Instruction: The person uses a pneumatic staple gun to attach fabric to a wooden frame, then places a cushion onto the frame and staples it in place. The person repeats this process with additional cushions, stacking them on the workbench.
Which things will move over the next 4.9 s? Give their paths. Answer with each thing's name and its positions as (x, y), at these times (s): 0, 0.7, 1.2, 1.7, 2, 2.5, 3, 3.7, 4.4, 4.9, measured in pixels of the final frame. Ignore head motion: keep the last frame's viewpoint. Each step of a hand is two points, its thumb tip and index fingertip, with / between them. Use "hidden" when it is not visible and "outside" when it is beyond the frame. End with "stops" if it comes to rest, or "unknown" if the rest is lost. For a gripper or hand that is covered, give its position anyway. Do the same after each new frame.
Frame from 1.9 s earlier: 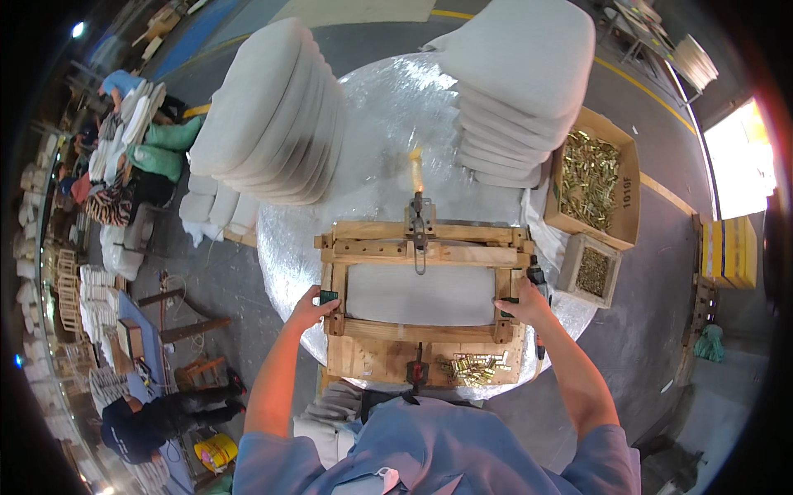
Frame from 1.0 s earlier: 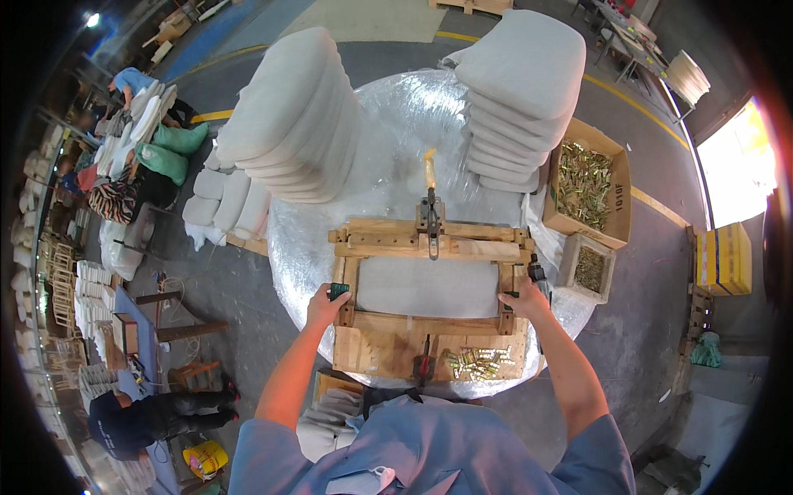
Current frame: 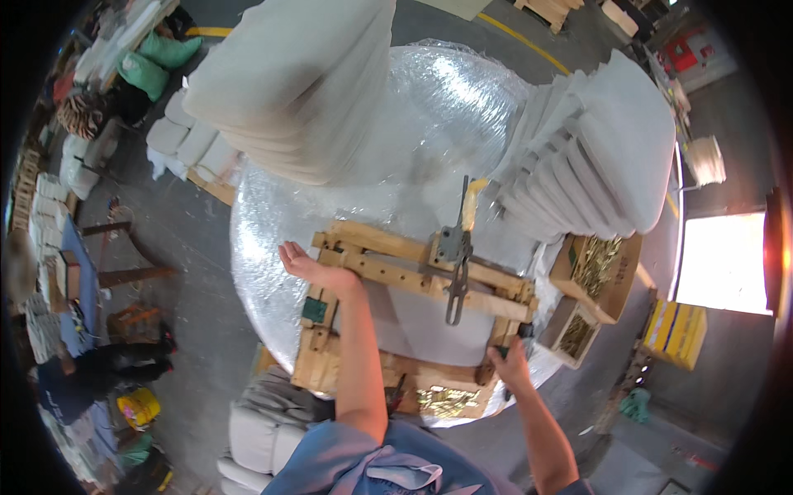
left hand: (289, 260)/(286, 246) (319, 243)/(309, 239) (323, 244)/(314, 250) stops
right hand: (488, 352)/(511, 335) (480, 338)/(504, 330) stops

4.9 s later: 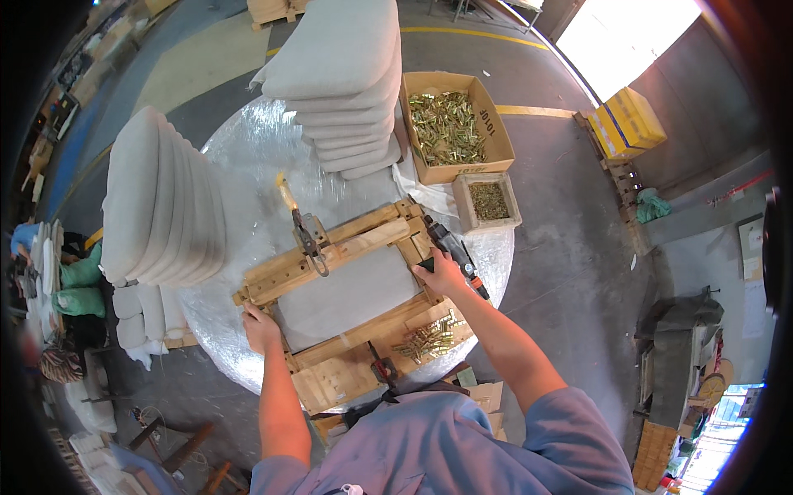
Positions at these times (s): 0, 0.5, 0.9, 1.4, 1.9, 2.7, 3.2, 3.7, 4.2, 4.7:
small brass bracket: hidden hidden hidden hidden hidden hidden (448, 330) (369, 314) (294, 318) (287, 321)
small brass bracket: hidden hidden hidden hidden hidden hidden hidden (375, 314) (303, 317) (410, 267)
left hand: (248, 302)/(252, 313) (267, 326)/(254, 326) (262, 326)/(253, 334) (263, 324)/(254, 332) (263, 321)/(252, 330) (263, 320)/(257, 329) stops
right hand: (413, 270)/(433, 247) (434, 275)/(438, 266) (448, 327)/(456, 318) (459, 330)/(463, 320) (457, 326)/(463, 323) (448, 329)/(452, 323) (449, 331)/(456, 327) (371, 319)/(376, 311) (301, 324)/(301, 314) (404, 285)/(414, 263)

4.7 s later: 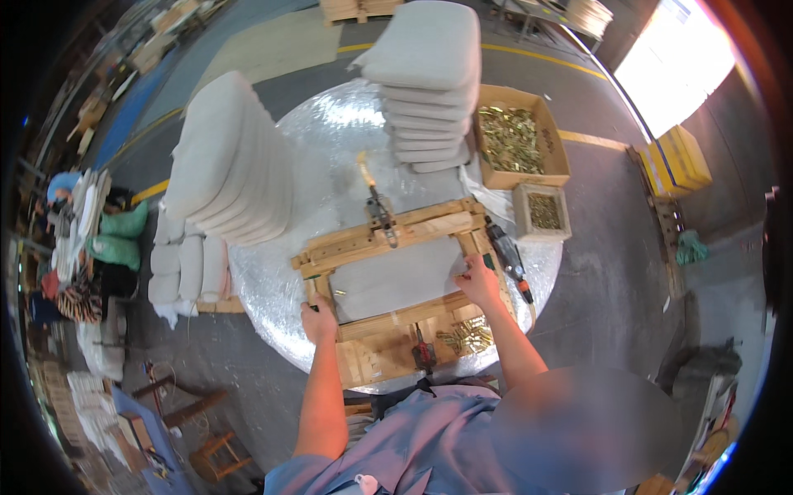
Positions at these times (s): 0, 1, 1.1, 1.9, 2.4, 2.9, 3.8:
small brass bracket: (338, 293) (338, 293) (338, 293) (338, 293) (338, 293) (338, 293) (323, 283)
small brass bracket: (465, 262) (468, 269) (468, 269) (451, 258) (461, 240) stops
left hand: (317, 294)/(308, 304) (315, 299)/(307, 308) (315, 299)/(307, 308) (316, 295)/(309, 305) (316, 296)/(309, 306) (322, 297)/(310, 298) (325, 286)/(317, 286)
right hand: (456, 279)/(468, 260) (463, 271)/(465, 266) (463, 271)/(464, 266) (450, 260)/(449, 250) (459, 247)/(464, 247) (461, 240)/(464, 240) (456, 241)/(460, 242)

